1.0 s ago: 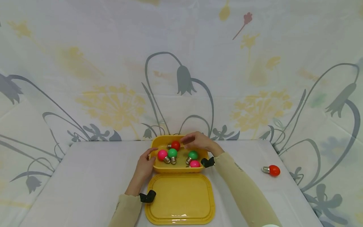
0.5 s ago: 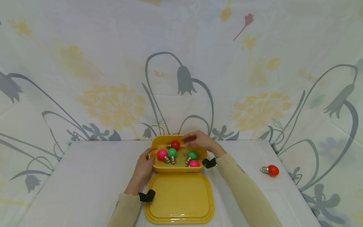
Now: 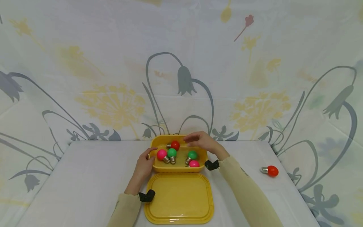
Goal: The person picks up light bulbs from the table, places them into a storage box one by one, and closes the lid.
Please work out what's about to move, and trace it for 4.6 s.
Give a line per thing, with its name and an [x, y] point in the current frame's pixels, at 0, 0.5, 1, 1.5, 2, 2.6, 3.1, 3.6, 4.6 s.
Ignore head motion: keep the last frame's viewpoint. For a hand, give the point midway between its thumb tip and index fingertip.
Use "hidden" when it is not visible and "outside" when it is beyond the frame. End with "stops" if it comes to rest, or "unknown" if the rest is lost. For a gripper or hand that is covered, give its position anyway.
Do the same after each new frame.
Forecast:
right hand: [188, 142] [189, 142] [193, 142] [197, 142] [201, 141] [207, 142] [217, 143] [226, 146] [254, 150]

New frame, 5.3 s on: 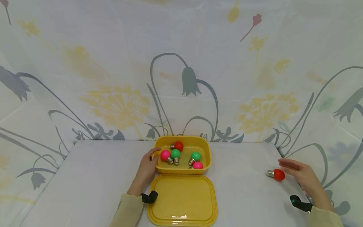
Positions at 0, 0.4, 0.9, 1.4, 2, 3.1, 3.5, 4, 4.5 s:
red light bulb: [277, 175] [277, 175] [275, 175] [275, 175] [275, 174] [275, 172] [276, 174] [272, 173] [265, 169]
right hand: [280, 163] [278, 168] [272, 173] [272, 173] [272, 172] [274, 169] [274, 171] [270, 171] [264, 168]

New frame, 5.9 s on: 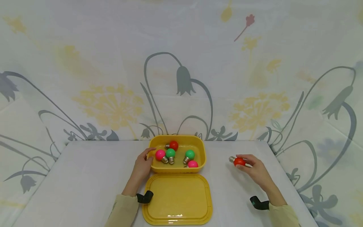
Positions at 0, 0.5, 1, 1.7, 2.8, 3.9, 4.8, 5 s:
red light bulb: [238, 162] [231, 159] [225, 156] [218, 152] [207, 148] [198, 144] [189, 141] [187, 141]
right hand: [237, 160] [231, 158] [225, 155] [218, 152] [207, 148] [198, 143] [190, 140] [188, 141]

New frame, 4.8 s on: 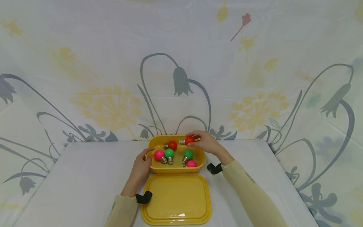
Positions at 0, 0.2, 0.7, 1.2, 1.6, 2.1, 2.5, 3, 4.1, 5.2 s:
red light bulb: [188, 141] [186, 141] [182, 144] [180, 147] [180, 147] [180, 148] [180, 148] [180, 149] [181, 153] [179, 152]
right hand: [189, 140] [186, 141] [183, 142] [181, 143] [181, 144] [182, 145] [182, 146] [182, 146] [182, 150] [181, 144]

